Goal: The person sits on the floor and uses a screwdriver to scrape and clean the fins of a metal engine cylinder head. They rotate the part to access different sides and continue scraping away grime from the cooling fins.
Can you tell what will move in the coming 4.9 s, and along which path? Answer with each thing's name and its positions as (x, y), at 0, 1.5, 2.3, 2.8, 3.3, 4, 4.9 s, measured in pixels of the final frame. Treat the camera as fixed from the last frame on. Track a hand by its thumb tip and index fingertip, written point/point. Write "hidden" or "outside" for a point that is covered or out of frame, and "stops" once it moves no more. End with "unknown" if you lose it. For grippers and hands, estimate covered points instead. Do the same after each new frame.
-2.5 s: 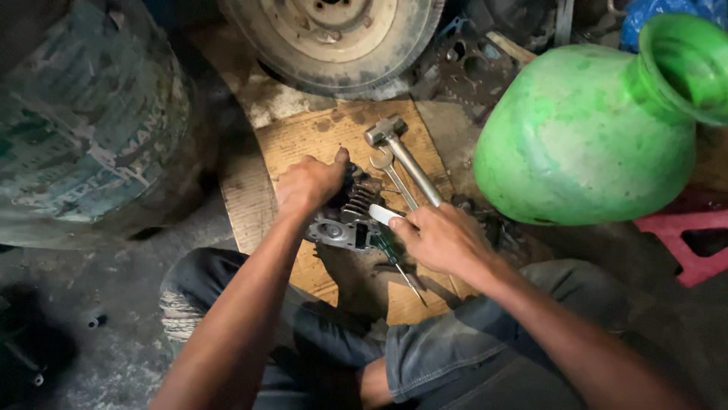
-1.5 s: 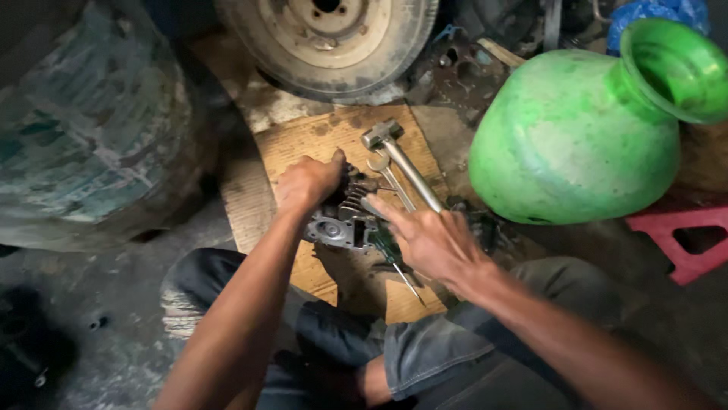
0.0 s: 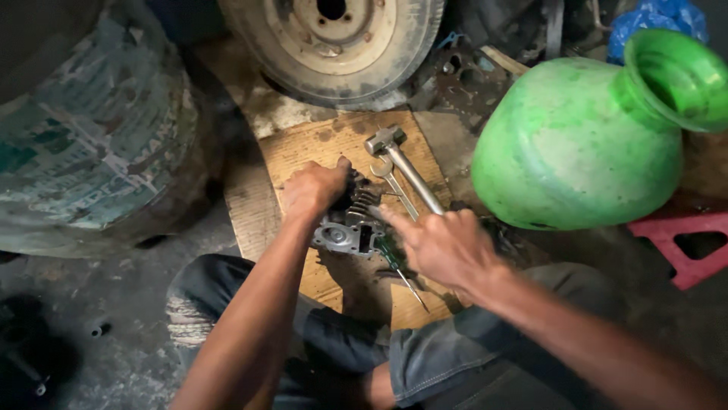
flat metal scraper blade: (381, 214) (379, 219) (376, 214) (372, 220) (370, 207) (371, 209) (364, 205)
left hand: (348, 160)/(317, 174) (348, 162)/(315, 175) (347, 163)/(312, 176) (362, 175)/(323, 184) (333, 162)/(300, 179) (336, 165)/(300, 182) (340, 169)/(306, 184)
right hand: (411, 234)/(382, 208) (398, 243)/(383, 210) (398, 233)/(385, 211) (394, 230)/(368, 207) (385, 224)/(369, 201) (399, 229)/(378, 209) (400, 223)/(366, 201)

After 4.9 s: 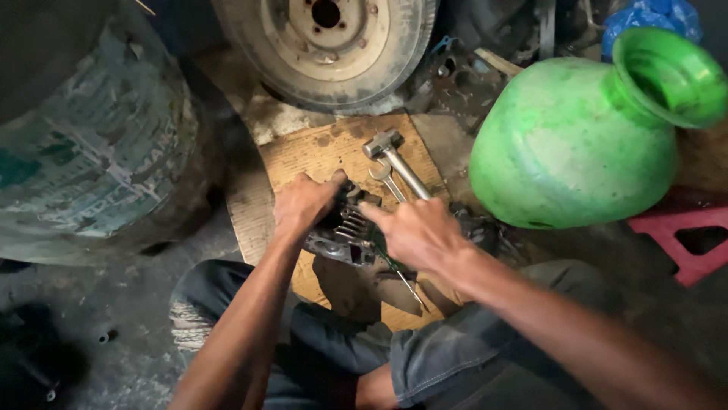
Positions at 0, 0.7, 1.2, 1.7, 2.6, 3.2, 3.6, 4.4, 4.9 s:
finned metal cylinder head: (344, 224) (325, 239) (317, 262) (355, 240) (361, 238) (373, 238) (367, 234) (364, 231) (361, 223)
flat metal scraper blade: (366, 208) (354, 242) (332, 262) (367, 241) (381, 227) (386, 217) (388, 218) (374, 213) (378, 205)
left hand: (342, 173)/(309, 189) (314, 194)/(298, 209) (303, 209)/(295, 221) (315, 191)/(316, 210) (333, 205)/(332, 216) (346, 205)/(335, 214) (330, 208)/(328, 211) (334, 199)/(324, 209) (358, 201)/(316, 190)
right hand: (403, 225)/(368, 204) (363, 246)/(353, 239) (329, 267)/(331, 261) (372, 247)/(367, 235) (395, 231)/(391, 241) (386, 214)/(398, 213) (398, 224)/(398, 230) (383, 212)/(386, 213) (383, 210)/(385, 206)

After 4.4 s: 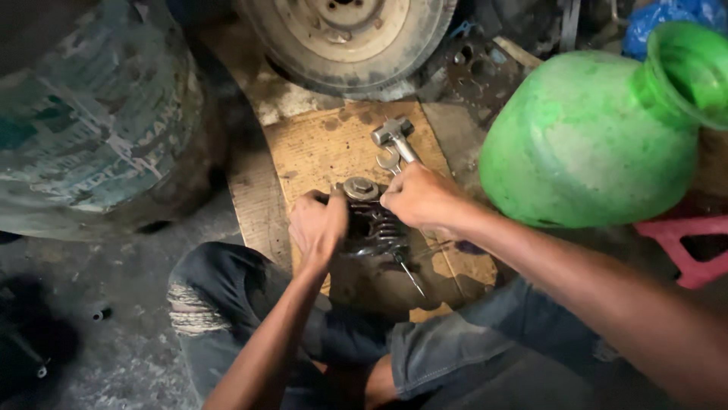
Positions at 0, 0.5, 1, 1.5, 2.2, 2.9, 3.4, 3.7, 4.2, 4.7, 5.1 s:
finned metal cylinder head: (366, 220) (364, 211) (394, 208) (396, 206) (399, 212) (398, 218) (397, 219) stops
flat metal scraper blade: (379, 202) (383, 194) (414, 205) (422, 203) (419, 200) (417, 212) (411, 212) (416, 215) (418, 216) (423, 217) (416, 217)
left hand: (337, 185)/(325, 195) (362, 188)/(318, 176) (413, 236)/(388, 173) (419, 232)/(388, 175) (412, 259)/(386, 171) (397, 257)/(378, 180) (398, 258)/(381, 183) (398, 259)/(379, 183) (399, 257)/(376, 183) (396, 261)/(377, 185) (391, 264)/(376, 189)
right hand: (389, 201)/(391, 203) (388, 199)/(390, 195) (422, 213)/(424, 204) (427, 208)/(428, 204) (426, 203)/(428, 203) (428, 219)/(430, 211) (417, 215)/(422, 210) (430, 221)/(432, 216) (429, 228)/(427, 222) (434, 226)/(433, 220) (418, 217)/(419, 211)

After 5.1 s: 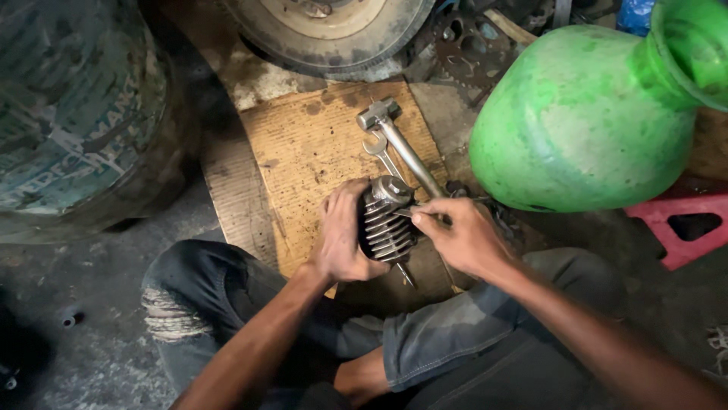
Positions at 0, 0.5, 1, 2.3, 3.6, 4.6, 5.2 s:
finned metal cylinder head: (384, 220) (386, 218) (387, 219) (384, 222) (304, 184) (285, 191) (283, 194)
flat metal scraper blade: (406, 213) (405, 216) (404, 219) (391, 223) (396, 169) (399, 196) (406, 202)
left hand: (380, 261)/(364, 182) (385, 256)/(366, 180) (385, 258)/(365, 182) (391, 261)/(370, 183) (314, 185)/(322, 131) (347, 190)/(338, 160) (321, 237)/(319, 164)
right hand: (409, 214)/(409, 206) (418, 228)/(418, 220) (421, 229)/(421, 221) (396, 229)/(400, 224) (388, 202)/(393, 164) (401, 211)/(404, 190) (405, 214)/(407, 196)

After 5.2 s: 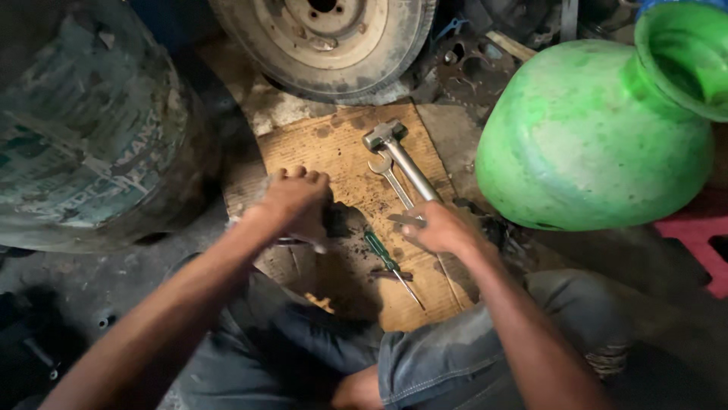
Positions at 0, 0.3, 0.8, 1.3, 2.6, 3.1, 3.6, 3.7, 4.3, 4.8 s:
finned metal cylinder head: (284, 211) (267, 212) (336, 198) (299, 204) (320, 206) stops
flat metal scraper blade: (405, 220) (404, 218) (416, 228) (403, 220) (357, 214) (358, 216) (354, 218) (353, 218) (351, 215) (348, 212)
left hand: (317, 251)/(320, 182) (262, 233)/(284, 167) (396, 234)/(386, 192) (316, 240)/(326, 174) (323, 248)/(313, 165) stops
right hand: (402, 231)/(408, 213) (403, 233)/(411, 218) (415, 242)/(423, 222) (405, 222)/(408, 216) (366, 228)/(371, 214) (369, 232)/(370, 217) (365, 231)/(358, 208) (361, 234)/(356, 209) (360, 233)/(356, 210) (354, 221)/(356, 212)

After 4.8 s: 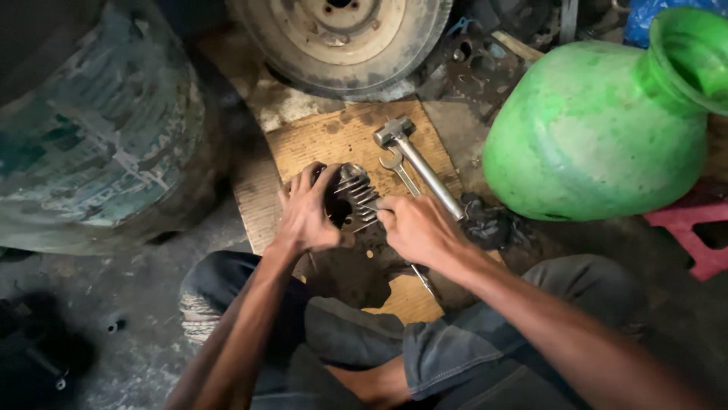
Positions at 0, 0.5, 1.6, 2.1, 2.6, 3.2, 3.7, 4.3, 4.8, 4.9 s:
right hand: (382, 214)/(381, 207) (385, 230)/(385, 215) (386, 227)/(387, 217) (394, 214)/(394, 204) (380, 211)/(382, 199) (384, 215)/(385, 203) (387, 216)/(390, 208) (379, 204)/(381, 200) stops

